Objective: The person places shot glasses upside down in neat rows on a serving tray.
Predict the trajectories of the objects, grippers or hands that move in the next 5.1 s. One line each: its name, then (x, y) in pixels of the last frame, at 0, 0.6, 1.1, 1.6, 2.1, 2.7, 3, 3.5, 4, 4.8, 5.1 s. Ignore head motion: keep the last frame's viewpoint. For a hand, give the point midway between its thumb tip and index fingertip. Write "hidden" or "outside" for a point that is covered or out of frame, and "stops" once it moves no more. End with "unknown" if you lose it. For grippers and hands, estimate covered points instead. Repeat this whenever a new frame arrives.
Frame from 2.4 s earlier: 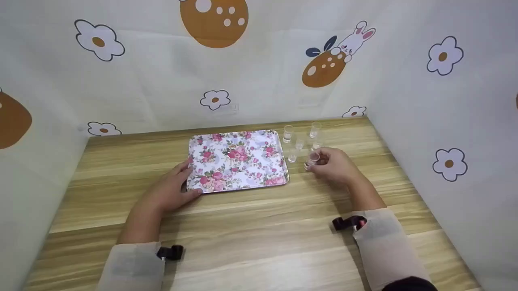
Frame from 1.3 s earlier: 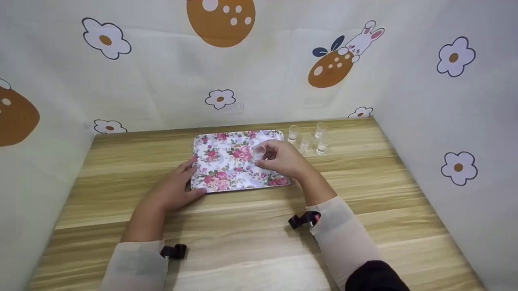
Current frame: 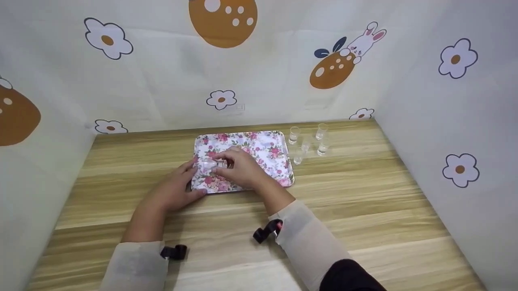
clear shot glass: (323, 148) (323, 148) (323, 148) (323, 148) (323, 148) (323, 148) (323, 148) (324, 147) (323, 147) (322, 140) (315, 140)
right hand: (209, 167) (208, 173) (213, 168) (249, 154) (289, 144) (319, 136) (324, 137) (319, 150) (319, 150) (317, 143) (309, 142)

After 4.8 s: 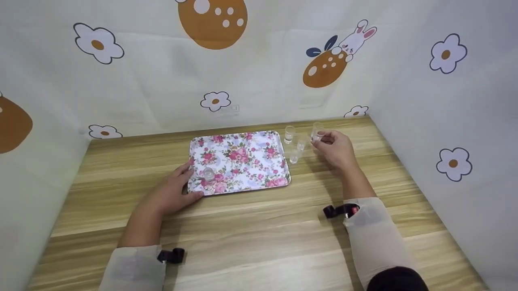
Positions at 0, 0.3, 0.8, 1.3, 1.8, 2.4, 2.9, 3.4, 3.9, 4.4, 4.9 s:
clear shot glass: (316, 139) (309, 139) (285, 141) (257, 146) (235, 149) (225, 153) (222, 161) (226, 168) (223, 172) stops
right hand: (312, 141) (304, 141) (279, 145) (250, 152) (229, 156) (221, 160) (220, 165) (218, 169) (216, 172) (228, 159) (251, 146)

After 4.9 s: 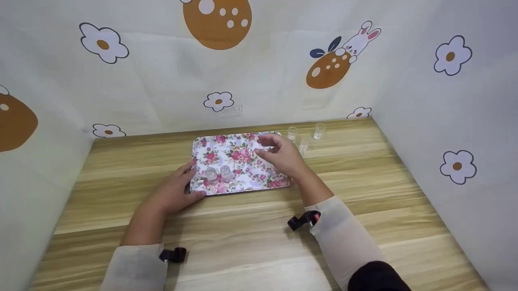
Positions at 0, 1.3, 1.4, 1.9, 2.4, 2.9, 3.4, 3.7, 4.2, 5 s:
clear shot glass: (319, 131) (319, 131) (319, 131) (319, 131) (319, 132) (319, 131) (319, 130) (316, 124) (296, 123) (259, 132)
right hand: (254, 146) (322, 127) (321, 129) (317, 136) (316, 137) (315, 138) (314, 135) (309, 131) (290, 131) (253, 139)

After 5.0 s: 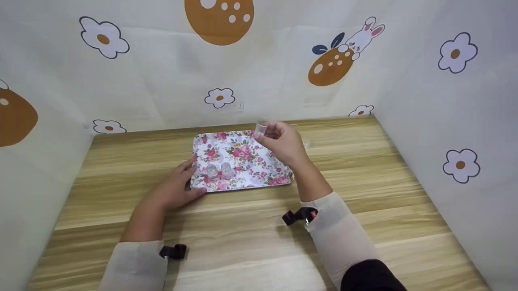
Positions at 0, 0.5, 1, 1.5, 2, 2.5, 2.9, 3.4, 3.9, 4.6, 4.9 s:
clear shot glass: (261, 129) (243, 137) (236, 149) (238, 158) (240, 167) stops
right hand: (254, 136) (241, 147) (235, 152) (234, 159) (234, 169) (236, 164) (255, 153) (282, 147) (297, 145) (296, 158) (295, 160)

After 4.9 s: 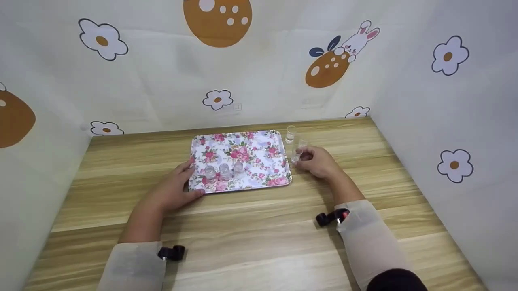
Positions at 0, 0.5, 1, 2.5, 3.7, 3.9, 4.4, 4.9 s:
clear shot glass: (295, 156) (295, 156) (294, 152) (254, 149) (251, 157) (251, 158) (251, 165) (251, 167)
right hand: (292, 161) (291, 160) (290, 156) (251, 157) (246, 159) (246, 160) (245, 168) (246, 165)

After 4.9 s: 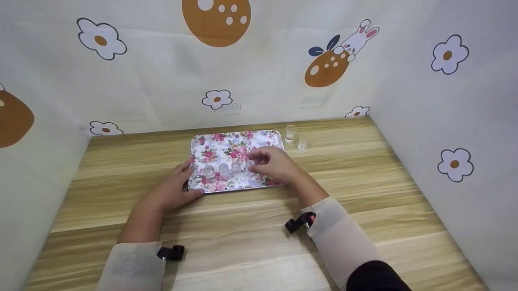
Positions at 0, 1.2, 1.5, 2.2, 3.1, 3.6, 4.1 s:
clear shot glass: (302, 142) (302, 142) (302, 142) (302, 143) (300, 139) (285, 140) (271, 145)
right hand: (245, 165) (298, 132) (301, 139) (298, 147) (296, 141) (280, 143) (267, 150)

